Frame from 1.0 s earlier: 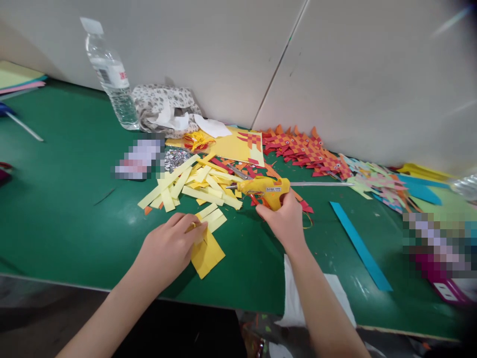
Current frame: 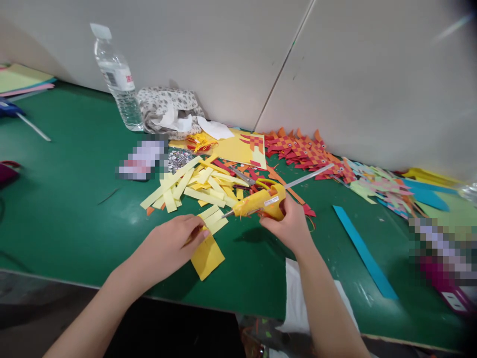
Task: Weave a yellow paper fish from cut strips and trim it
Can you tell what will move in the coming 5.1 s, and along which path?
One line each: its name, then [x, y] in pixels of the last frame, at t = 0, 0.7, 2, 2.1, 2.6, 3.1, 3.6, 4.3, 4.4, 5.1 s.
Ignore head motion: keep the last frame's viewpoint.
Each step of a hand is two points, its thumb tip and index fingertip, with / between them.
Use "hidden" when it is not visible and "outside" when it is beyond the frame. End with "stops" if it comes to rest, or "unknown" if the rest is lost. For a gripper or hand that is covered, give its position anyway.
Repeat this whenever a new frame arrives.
yellow hot glue gun: [261, 202] [240, 215] [251, 217] [256, 212] [258, 207] [259, 206] [252, 209] [226, 221] [226, 221] [228, 225]
left hand: [206, 229]/[202, 240] [204, 223]/[199, 239] [204, 227]/[204, 237] [204, 231]/[202, 237] [210, 237]/[201, 236] [215, 244]/[201, 235] [203, 256]/[205, 239] [188, 226]/[202, 220] [188, 226]/[202, 220] [187, 227]/[201, 227]
right hand: [262, 216]/[265, 199] [250, 223]/[246, 206] [264, 230]/[256, 212] [264, 226]/[259, 207] [264, 222]/[266, 208] [264, 221]/[267, 207] [257, 226]/[259, 211] [237, 232]/[233, 207] [237, 232]/[233, 207] [242, 234]/[234, 210]

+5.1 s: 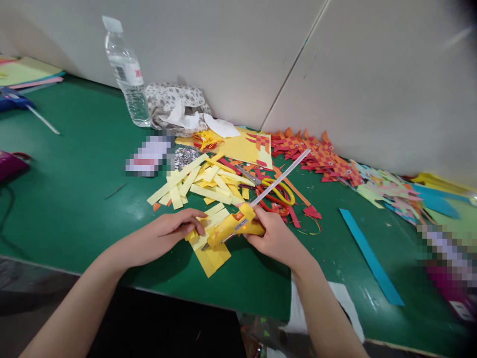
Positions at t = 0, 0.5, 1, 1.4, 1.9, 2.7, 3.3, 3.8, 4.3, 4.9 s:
yellow hot glue gun: [234, 224] [231, 222] [236, 224] [247, 217] [262, 201] [273, 198] [275, 193] stops
woven yellow paper piece: [208, 245] [208, 245] [207, 244] [209, 242] [210, 240] [208, 242] [215, 167] [236, 173] [234, 179] [233, 195]
left hand: [194, 224]/[208, 225] [194, 223]/[209, 219] [196, 225]/[208, 218] [201, 235]/[207, 227] [202, 244]/[206, 231] [199, 235]/[193, 225] [206, 172]/[205, 170] [233, 185]/[230, 176] [229, 191]/[225, 184] [232, 191]/[213, 195]
right hand: [248, 234]/[240, 209] [246, 233]/[238, 206] [248, 236]/[241, 211] [251, 233]/[248, 204] [263, 217]/[268, 200] [276, 211]/[283, 204] [297, 191]/[306, 182] [240, 182]/[246, 181] [281, 170]/[289, 171] [256, 180]/[266, 171]

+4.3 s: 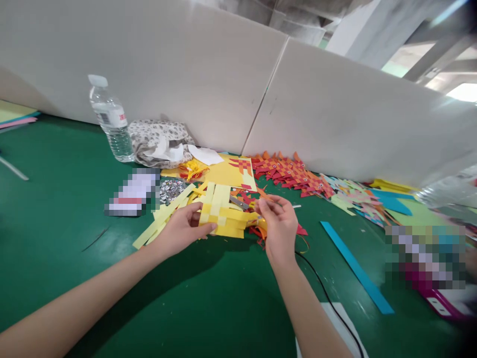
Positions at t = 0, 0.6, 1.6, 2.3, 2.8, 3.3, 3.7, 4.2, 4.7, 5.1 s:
woven yellow paper piece: [222, 212] [222, 230] [225, 234] [216, 214] [222, 219] [227, 237] [225, 233] [226, 236] [225, 237] [218, 215]
left hand: [218, 226]/[214, 217] [221, 226]/[203, 232] [221, 230]/[201, 235] [211, 212]/[209, 205] [214, 218]/[212, 214] unknown
right hand: [263, 199]/[270, 198] [242, 212]/[250, 201] [230, 224]/[238, 205] [261, 202]/[271, 201] [249, 210]/[259, 201] [237, 223]/[243, 206] [233, 228]/[239, 205] [239, 218]/[246, 203] [282, 201]/[285, 203] [271, 202]/[277, 203]

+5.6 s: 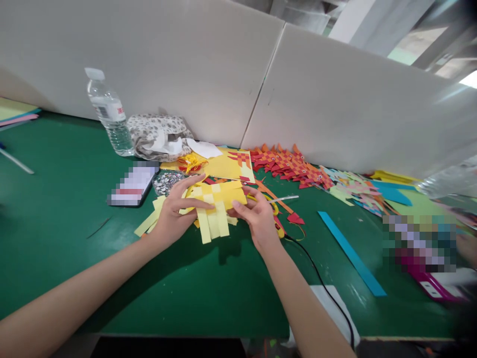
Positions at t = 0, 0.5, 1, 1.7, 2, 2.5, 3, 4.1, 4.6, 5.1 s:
woven yellow paper piece: [215, 206] [217, 220] [217, 219] [217, 218] [219, 217] [219, 217] [219, 218] [216, 211] [208, 199] [209, 199]
left hand: [201, 206]/[213, 209] [219, 218]/[215, 217] [219, 215]/[208, 219] [219, 215]/[214, 214] [219, 217]/[216, 214] [220, 216]/[215, 215] [221, 220]/[214, 217] [216, 209]/[206, 212] [206, 197]/[203, 190] [207, 198]/[203, 190]
right hand: [236, 200]/[243, 189] [225, 214]/[234, 193] [222, 213]/[234, 190] [229, 206]/[236, 190] [223, 216]/[232, 191] [229, 210]/[239, 189] [225, 216]/[233, 191] [222, 216]/[233, 192] [242, 201]/[253, 188] [246, 195]/[256, 184]

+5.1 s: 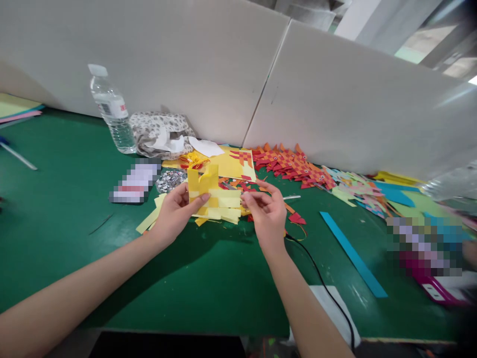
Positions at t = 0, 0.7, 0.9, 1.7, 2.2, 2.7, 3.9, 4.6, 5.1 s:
woven yellow paper piece: [211, 197] [211, 199] [213, 199] [211, 200] [211, 200] [211, 199] [222, 212] [221, 209] [211, 196]
left hand: [209, 197]/[205, 188] [214, 203]/[208, 189] [218, 207]/[212, 193] [215, 204]/[209, 192] [215, 202]/[209, 191] [214, 203]/[207, 191] [223, 217]/[220, 204] [222, 214]/[217, 201] [210, 198]/[206, 187]
right hand: [249, 194]/[258, 183] [243, 197]/[258, 184] [224, 210]/[239, 186] [245, 196]/[258, 186] [251, 194]/[265, 183] [247, 195]/[265, 182] [250, 193]/[263, 190] [250, 192]/[259, 190] [259, 198]/[269, 190]

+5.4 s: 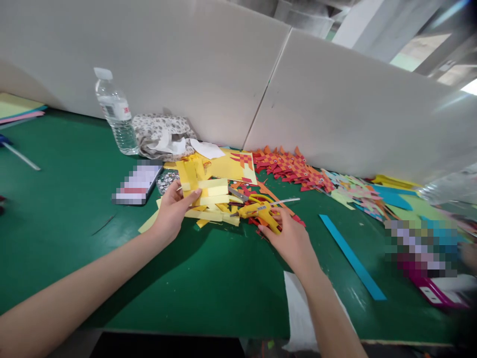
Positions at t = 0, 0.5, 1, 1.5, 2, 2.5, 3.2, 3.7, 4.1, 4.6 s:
yellow hot glue gun: [259, 212] [264, 207] [286, 188] [276, 190] stops
woven yellow paper piece: [201, 189] [211, 201] [212, 204] [199, 191] [205, 186] [214, 198] [217, 203] stops
red and yellow handled scissors: [248, 198] [248, 198] [248, 198] [258, 202] [258, 196] [271, 195] [244, 211] [237, 210] stops
left hand: [202, 189]/[195, 182] [206, 216]/[208, 208] [210, 212]/[206, 205] [204, 196]/[197, 189] [204, 191]/[200, 183] [213, 201]/[212, 197] [216, 206]/[216, 204] [215, 209]/[217, 208] [215, 209]/[217, 210] [215, 209]/[214, 211]
right hand: [262, 226]/[269, 212] [268, 223]/[278, 207] [281, 197]/[295, 188] [267, 207]/[269, 196] [271, 211]/[270, 198] [259, 202]/[274, 193] [239, 221]/[248, 205] [234, 221]/[244, 205] [233, 223]/[243, 206] [233, 226]/[242, 211]

